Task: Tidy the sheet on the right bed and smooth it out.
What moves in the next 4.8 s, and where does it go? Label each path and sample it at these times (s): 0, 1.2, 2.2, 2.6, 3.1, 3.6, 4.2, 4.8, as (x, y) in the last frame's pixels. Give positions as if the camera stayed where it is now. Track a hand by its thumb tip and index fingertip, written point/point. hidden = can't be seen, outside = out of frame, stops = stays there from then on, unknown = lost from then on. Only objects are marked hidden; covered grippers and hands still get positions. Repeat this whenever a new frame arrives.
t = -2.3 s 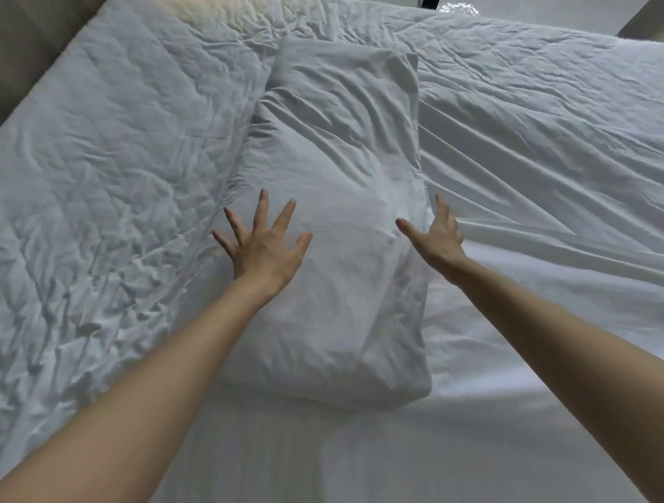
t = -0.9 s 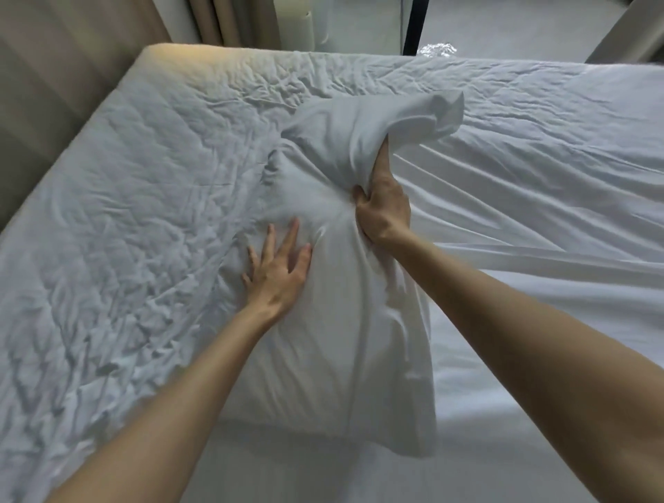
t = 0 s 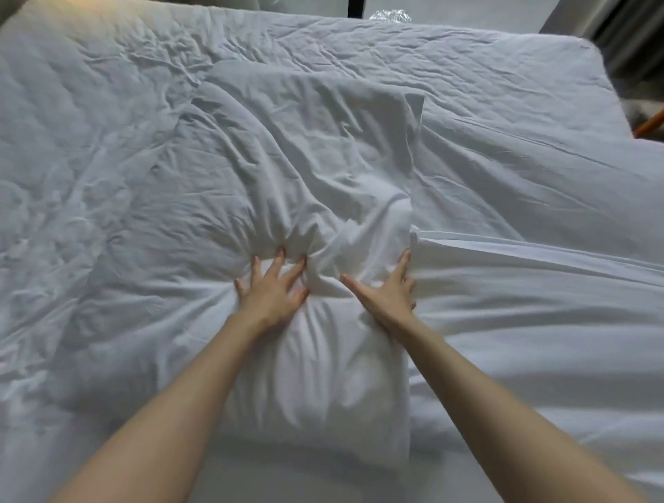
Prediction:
white folded duvet sheet: (363, 259) (317, 257) (306, 257) (311, 239) (325, 210) (292, 184) (290, 179) (316, 178)
left hand: (306, 284)/(303, 253) (205, 290)/(192, 260) (160, 335)/(150, 297) (202, 230)/(189, 200) (233, 164)/(223, 139) (229, 156)/(205, 134) (235, 159)/(210, 137) (280, 135)/(270, 109)
right hand: (340, 276)/(410, 250) (329, 322)/(337, 284) (312, 339)/(323, 315) (227, 232)/(232, 201) (332, 159)/(340, 141) (244, 87)/(259, 69) (260, 75)/(258, 71) (316, 97)/(319, 69)

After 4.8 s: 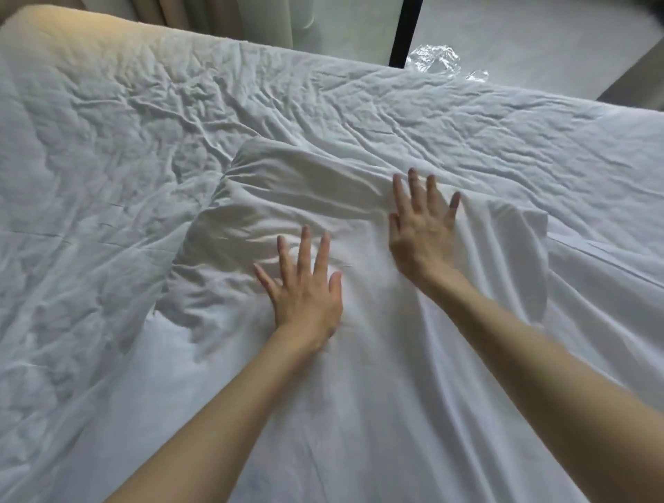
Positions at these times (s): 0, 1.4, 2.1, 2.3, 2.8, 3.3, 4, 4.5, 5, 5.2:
white folded duvet sheet: (384, 332) (379, 342) (410, 393) (419, 399) (440, 389) (485, 402) stops
left hand: (336, 267)/(325, 227) (294, 253)/(283, 221) (202, 428)/(196, 377) outside/(228, 486) outside unknown
right hand: (394, 211)/(402, 171) (438, 298)/(466, 270) (465, 502)/(486, 455) outside outside unknown

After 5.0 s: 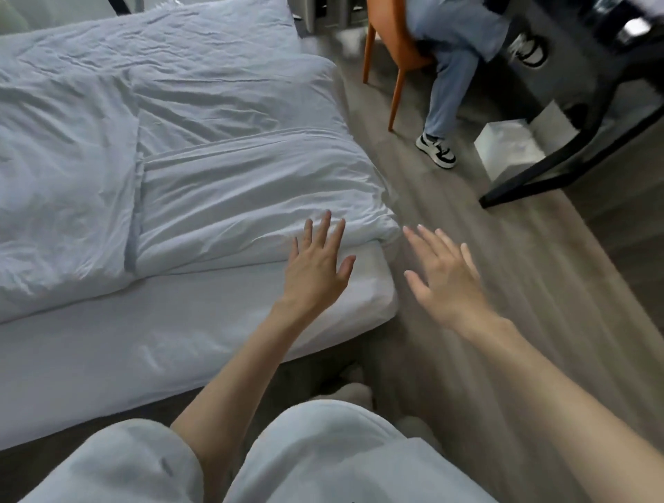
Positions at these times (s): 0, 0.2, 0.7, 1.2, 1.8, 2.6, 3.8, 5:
white folded duvet sheet: (166, 176) (166, 176) (166, 176) (166, 176) (166, 176) (365, 188) (371, 181) (350, 185)
left hand: (353, 254)/(342, 216) (375, 227)/(362, 197) (427, 198)/(395, 188) (399, 176)/(371, 183) (404, 204)/(390, 229) (388, 228)/(379, 232) (416, 222)/(405, 235) (397, 241)/(402, 234)
right hand: (408, 269)/(409, 222) (438, 228)/(436, 188) (486, 159)/(467, 132) (432, 118)/(413, 108) (395, 145)/(377, 141) (366, 178)/(357, 159) (378, 171)/(367, 166) (372, 197)/(362, 200)

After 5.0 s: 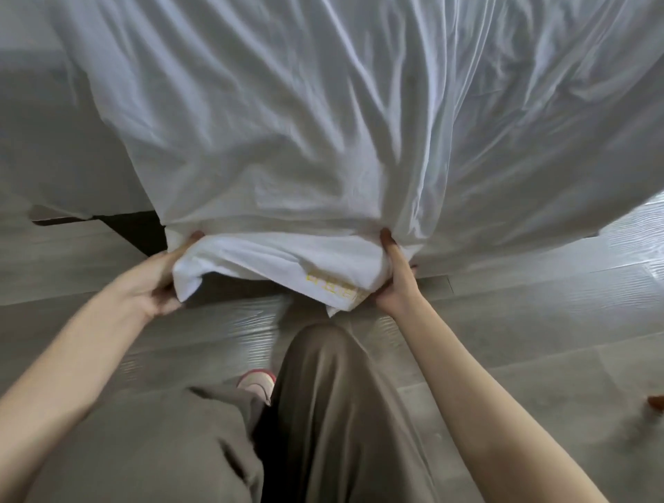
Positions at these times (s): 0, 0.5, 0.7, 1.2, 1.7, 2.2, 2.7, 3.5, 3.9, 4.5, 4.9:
white folded duvet sheet: (373, 124) (387, 107) (402, 99) (416, 76) (414, 60) (398, 51) (388, 67) (397, 58) outside hidden hidden
left hand: (212, 238)/(218, 242) (262, 205)/(199, 142) (343, 332)/(396, 208) (399, 205)/(443, 143) (382, 183)/(379, 175) (395, 221)/(411, 183) (322, 209)/(326, 209) (354, 113)/(364, 112) (347, 83)/(362, 60) unknown
right hand: (375, 228)/(398, 256) (395, 221)/(430, 229) (415, 204)/(441, 203) (487, 162)/(516, 170) (436, 190)/(432, 106) (441, 148)/(419, 114) (433, 146)/(409, 103) (401, 185)/(446, 88) (410, 160)/(438, 87) unknown

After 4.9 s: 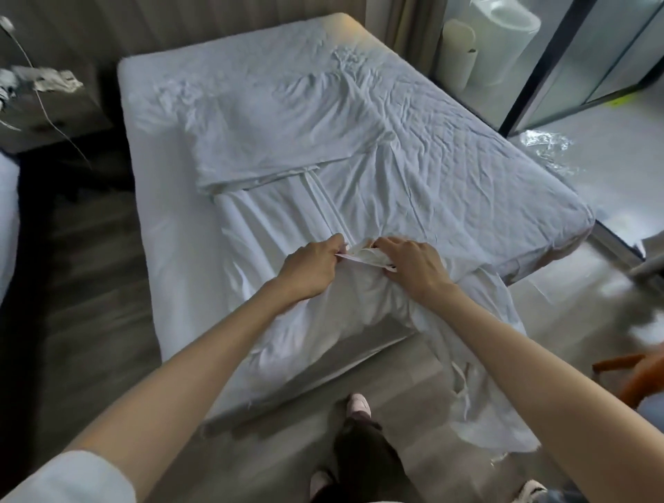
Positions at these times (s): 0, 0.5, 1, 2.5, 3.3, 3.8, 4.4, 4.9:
white folded duvet sheet: (332, 207) (316, 178) (308, 181) (333, 195) (333, 156) (338, 148) (350, 144) (345, 147)
left hand: (333, 250)/(339, 252) (288, 153)/(297, 151) (263, 185)/(268, 172) (365, 216)/(371, 212) (355, 144)/(356, 146) (363, 137)/(354, 130) (395, 140)/(391, 142) (390, 164)/(371, 154)
right hand: (383, 265)/(376, 245) (338, 165)/(327, 157) (315, 185)/(304, 172) (377, 324)/(371, 266) (469, 132)/(470, 129) (427, 137)/(434, 142) (427, 156)/(426, 163) (420, 163)/(436, 148)

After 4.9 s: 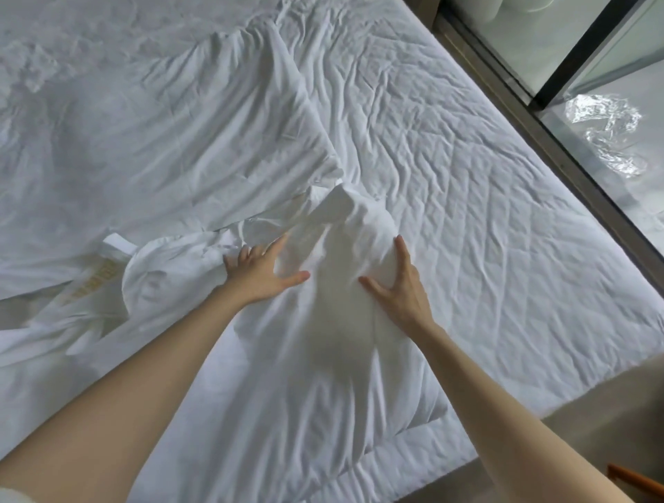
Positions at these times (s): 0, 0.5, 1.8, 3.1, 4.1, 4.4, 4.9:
white folded duvet sheet: (213, 249) (207, 243) (178, 266) (58, 306) (120, 274) (161, 265) (191, 264)
left hand: (308, 272)/(283, 233) (262, 217)/(241, 238) (138, 320)/(110, 280) outside (115, 307)/(108, 273) (168, 311)/(158, 284) (186, 299)/(172, 274)
right hand: (362, 276)/(399, 236) (357, 237)/(346, 241) (218, 284)/(207, 238) (125, 273)/(125, 255) (178, 280)/(151, 246) (236, 269)/(242, 235) (270, 233)/(275, 204)

